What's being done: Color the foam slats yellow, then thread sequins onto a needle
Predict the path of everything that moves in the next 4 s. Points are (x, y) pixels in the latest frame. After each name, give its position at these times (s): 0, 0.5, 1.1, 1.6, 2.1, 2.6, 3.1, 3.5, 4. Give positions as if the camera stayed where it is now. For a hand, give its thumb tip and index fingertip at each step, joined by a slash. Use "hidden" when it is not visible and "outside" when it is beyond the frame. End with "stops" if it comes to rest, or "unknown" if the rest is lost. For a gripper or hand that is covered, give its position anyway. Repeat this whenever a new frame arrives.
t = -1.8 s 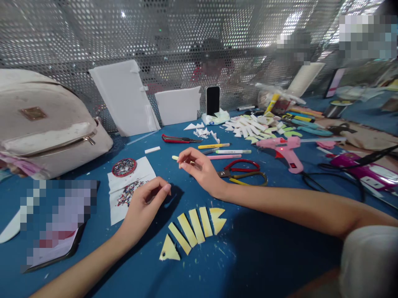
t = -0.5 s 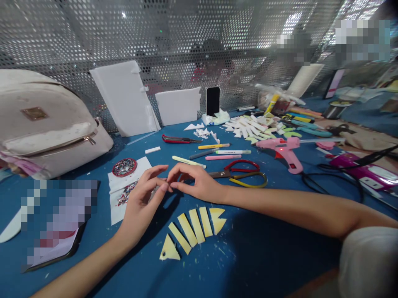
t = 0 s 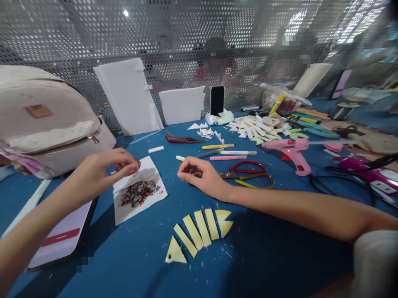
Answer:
left hand: (137, 169)/(138, 173) (137, 182)/(141, 186) (142, 183)/(143, 188) (140, 184)/(140, 189) (139, 184)/(141, 188) (135, 183)/(136, 187) (139, 184)/(141, 187) (139, 184)/(142, 188) (143, 179)/(143, 182)

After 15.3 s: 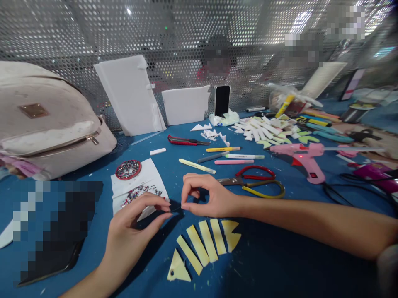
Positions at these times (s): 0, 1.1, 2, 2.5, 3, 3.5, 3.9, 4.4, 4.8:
left hand: (167, 212)/(168, 208) (172, 216)/(175, 215) (183, 223)/(172, 233) (181, 222)/(177, 221) (182, 228)/(185, 232) (183, 251)/(196, 252) (184, 253)/(197, 254) (181, 252)/(195, 253) (183, 248)/(195, 249)
right hand: (182, 206)/(186, 208) (181, 215)/(186, 214) (178, 233)/(187, 225) (179, 227)/(190, 223) (180, 210)/(186, 211) (180, 192)/(186, 197) (182, 182)/(185, 185) (186, 171)/(190, 175) (187, 169)/(190, 175)

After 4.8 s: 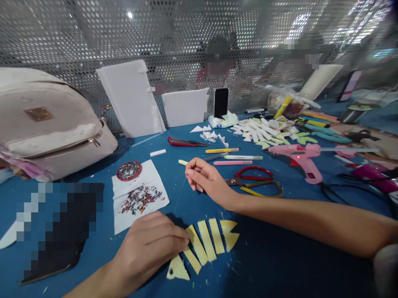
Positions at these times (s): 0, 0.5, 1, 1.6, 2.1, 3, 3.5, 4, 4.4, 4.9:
left hand: (181, 247)/(194, 248) (181, 228)/(186, 230) (182, 224)/(185, 227) (176, 219)/(183, 222) (173, 215)/(181, 217) (172, 216)/(179, 224) (167, 210)/(176, 217) (169, 212)/(177, 219) (173, 215)/(178, 221) (173, 217)/(178, 223)
right hand: (186, 170)/(189, 175) (186, 179)/(190, 184) (181, 201)/(181, 203) (180, 193)/(175, 193) (181, 209)/(167, 215) (180, 231)/(175, 230) (185, 215)/(179, 221) (177, 222)/(177, 208) (179, 221)/(172, 209) (179, 223)/(176, 216)

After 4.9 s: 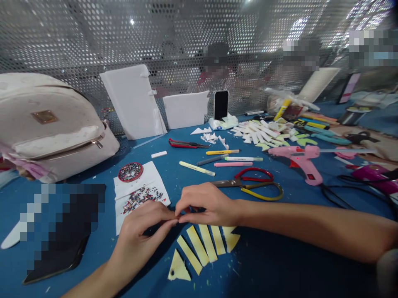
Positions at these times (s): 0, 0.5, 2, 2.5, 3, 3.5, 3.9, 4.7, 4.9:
tiny red sequin: hidden hidden hidden hidden (156, 189) (173, 214) stops
left hand: (174, 217)/(179, 223) (177, 222)/(184, 225) (148, 188)/(149, 193) (149, 185)/(148, 188) (154, 189)/(156, 187) (171, 211)/(172, 202) (167, 211)/(168, 200) (165, 213)/(166, 203) (166, 212)/(167, 203)
right hand: (180, 223)/(177, 216) (179, 212)/(181, 211) (177, 193)/(181, 195) (177, 195)/(181, 195) (177, 194)/(181, 195) (181, 209)/(185, 211) stops

